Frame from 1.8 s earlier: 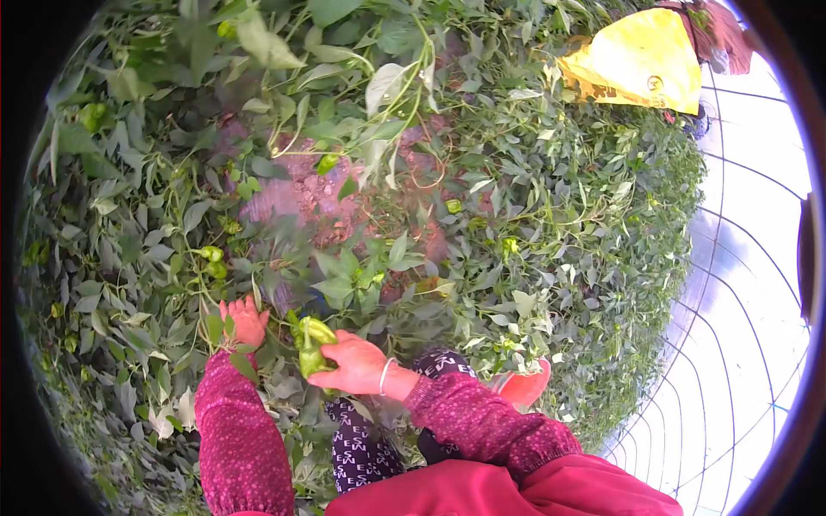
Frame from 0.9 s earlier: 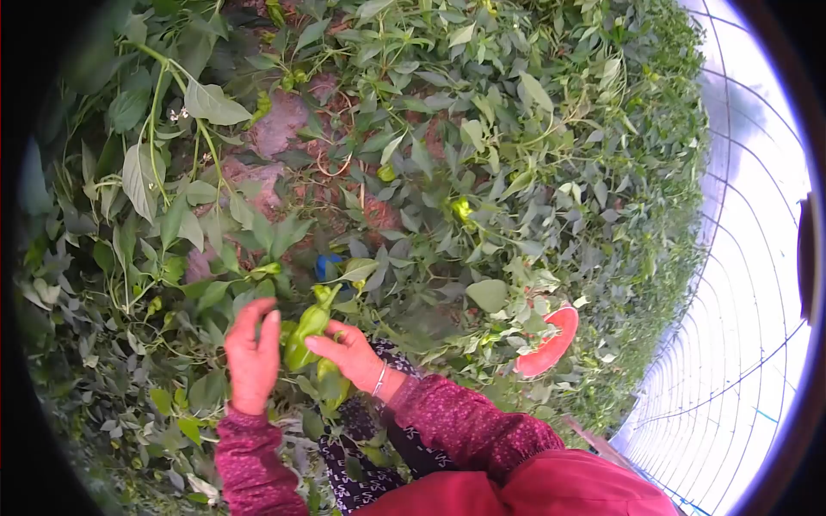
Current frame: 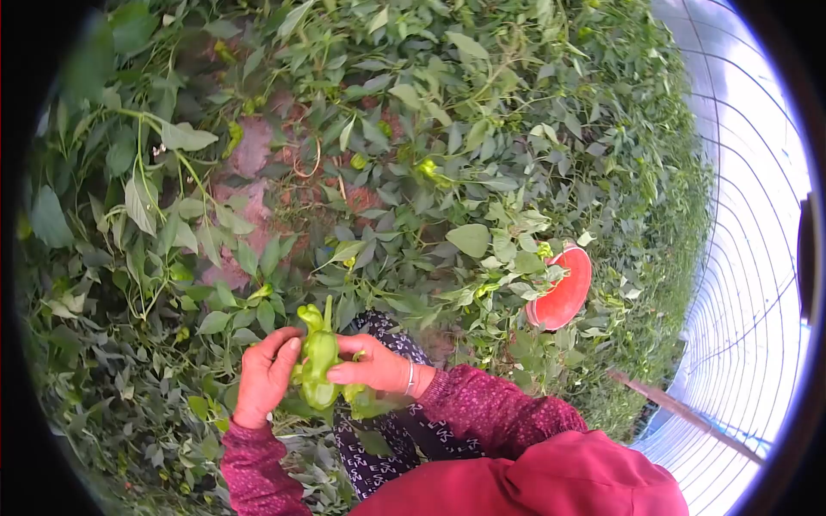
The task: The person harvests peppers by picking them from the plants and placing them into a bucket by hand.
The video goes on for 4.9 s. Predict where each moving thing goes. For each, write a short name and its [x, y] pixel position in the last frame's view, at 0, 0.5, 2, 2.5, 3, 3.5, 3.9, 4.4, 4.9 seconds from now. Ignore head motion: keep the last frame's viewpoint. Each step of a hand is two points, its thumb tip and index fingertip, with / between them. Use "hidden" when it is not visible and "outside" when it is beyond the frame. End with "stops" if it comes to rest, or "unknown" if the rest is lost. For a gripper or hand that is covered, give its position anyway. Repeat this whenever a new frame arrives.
bunch of green peppers: [320, 361] [494, 306] hidden hidden hidden hidden hidden hidden hidden
bunch of stubby green peppers: hidden hidden hidden hidden hidden hidden [352, 183] [401, 186] hidden
left hand: [295, 345]/[298, 336] [341, 345]/[344, 336] [422, 233]/[415, 230] [374, 208]/[373, 207] [355, 173]/[353, 173] [365, 165]/[355, 153] [369, 173]/[366, 168] [417, 182]/[406, 180] [426, 149]/[422, 148]
right hand: [331, 375]/[309, 355] [530, 292]/[505, 283] [451, 136]/[468, 120] [406, 209]/[404, 210] [372, 224]/[372, 213] [327, 244]/[315, 241] [326, 237]/[320, 238] [388, 184]/[385, 183] [377, 193]/[369, 192]

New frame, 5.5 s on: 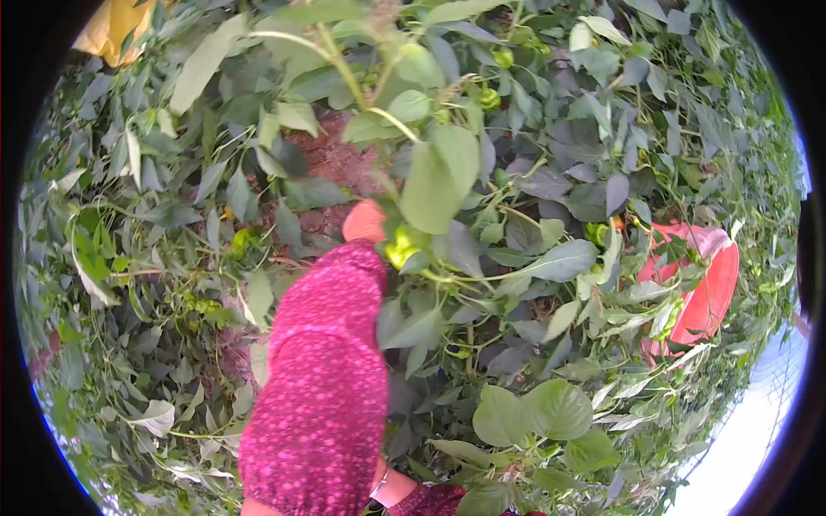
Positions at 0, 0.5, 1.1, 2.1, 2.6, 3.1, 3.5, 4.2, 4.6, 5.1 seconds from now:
bunch of stubby green peppers: hidden hidden [344, 390] [325, 411] [316, 418] [311, 410] [375, 507] outside [735, 459] hidden
short green pepper: hidden [369, 217] [316, 268] hidden hidden hidden hidden hidden hidden hidden
long green pepper: hidden hidden hidden [332, 197] [332, 214] [269, 340] [334, 500] [615, 512] [757, 413] hidden
left hand: [389, 208]/[379, 208] [374, 238]/[371, 242] [313, 310]/[303, 310] [310, 212]/[307, 197] [322, 234]/[316, 223] [262, 398]/[276, 381] outside outside outside outside
right hand: [315, 429]/[310, 414] [314, 441]/[306, 427] [331, 401]/[331, 385] [299, 435]/[295, 419] [293, 435]/[292, 423] [305, 433]/[296, 418] outside/[343, 509] outside [734, 472]/[727, 433] [707, 368]/[702, 353]

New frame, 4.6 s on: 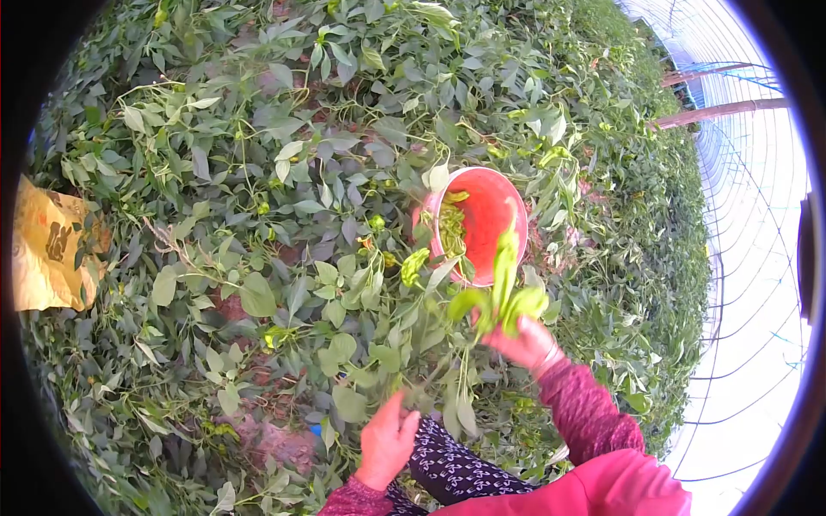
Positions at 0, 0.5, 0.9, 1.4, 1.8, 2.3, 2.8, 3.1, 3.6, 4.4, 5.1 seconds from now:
red plastic bucket: [475, 227] [475, 227] [475, 227] [480, 226] [476, 225] [374, 315] [254, 486] [285, 503] [292, 468] [273, 446] [275, 442]
loose leafy sprig: hidden hidden hidden hidden hidden [361, 406] [361, 406] [361, 406] [332, 456] [310, 490] outside
left hand: [417, 416]/[402, 395] [399, 425]/[390, 416] [393, 427]/[387, 419] [391, 436]/[384, 429] [380, 460]/[373, 453] [365, 486]/[358, 478] outside [313, 509]/[311, 507] [318, 475]/[317, 470] outside outside
right hand: [519, 317]/[490, 298] [485, 266]/[482, 258] [481, 272]/[484, 267] [482, 275]/[477, 273] [520, 268]/[514, 263] [537, 368]/[506, 331] [275, 505]/[248, 487] [295, 511]/[278, 497] [291, 484]/[272, 473] [293, 482]/[284, 475] outside

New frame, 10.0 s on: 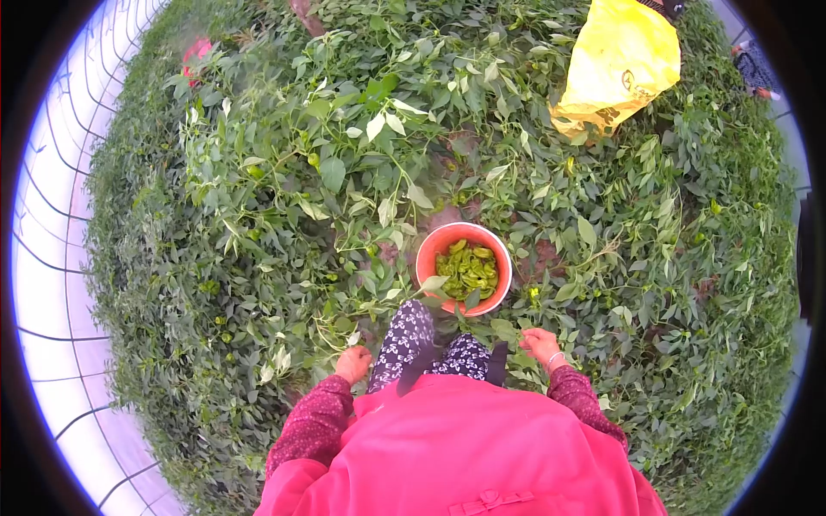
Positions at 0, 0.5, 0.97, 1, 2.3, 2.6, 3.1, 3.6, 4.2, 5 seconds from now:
red plastic bucket: [463, 268] [463, 268] [463, 268] [463, 268] [468, 270] [472, 279] [470, 290] [470, 284] [455, 270] [476, 245]
left hand: [368, 356]/[368, 354] [361, 352]/[359, 349] [345, 355]/[344, 355] [344, 353]/[343, 352] [262, 187]/[264, 171] [300, 188]/[303, 181] [347, 142]/[354, 131] [288, 169]/[291, 159] [291, 204]/[293, 190] [288, 199]/[293, 188]
right hand: [528, 338]/[523, 334] [528, 344]/[523, 340] [524, 334]/[519, 330] [524, 334]/[520, 330] [427, 292]/[425, 291] [466, 301]/[466, 299] [492, 312]/[496, 314] [485, 295]/[485, 297] [456, 289]/[457, 289] [435, 265]/[446, 259]

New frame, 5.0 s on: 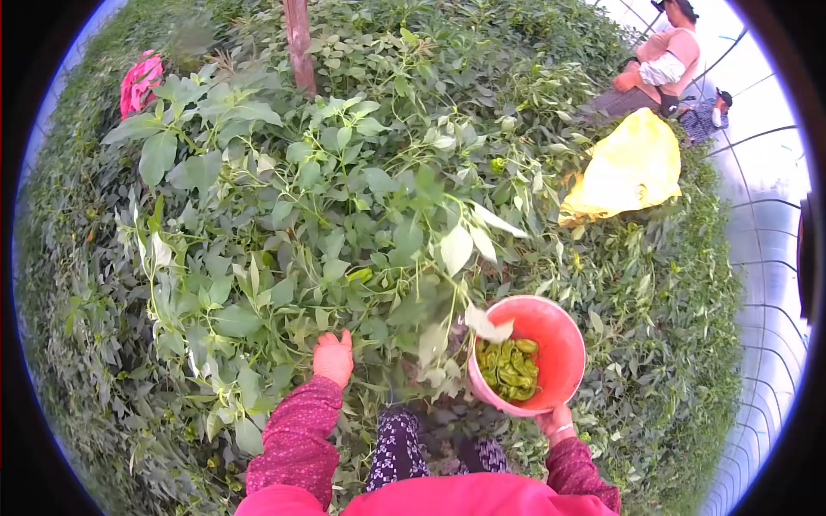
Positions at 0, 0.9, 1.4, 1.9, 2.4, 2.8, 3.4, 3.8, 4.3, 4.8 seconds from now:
red plastic bucket: [527, 356] [564, 350] [548, 350] [550, 348] [552, 335] [554, 333] [550, 328] [548, 330] [552, 317] [541, 272]
left hand: [343, 353]/[342, 333] [343, 349]/[340, 333] [423, 229]/[418, 209] [486, 284]/[480, 265] [429, 322]/[421, 320] [454, 260]/[451, 247] [444, 313]/[437, 309] [388, 355]/[384, 350] [363, 376]/[360, 373] [396, 376]/[402, 368]
right hand: [546, 402]/[544, 391] [572, 397]/[574, 392] [561, 390]/[558, 386] [571, 383]/[567, 382] [577, 367]/[573, 368] [580, 363]/[576, 364] [577, 356]/[573, 357] [575, 358]/[571, 360] [582, 342]/[576, 344] [583, 298]/[577, 300]

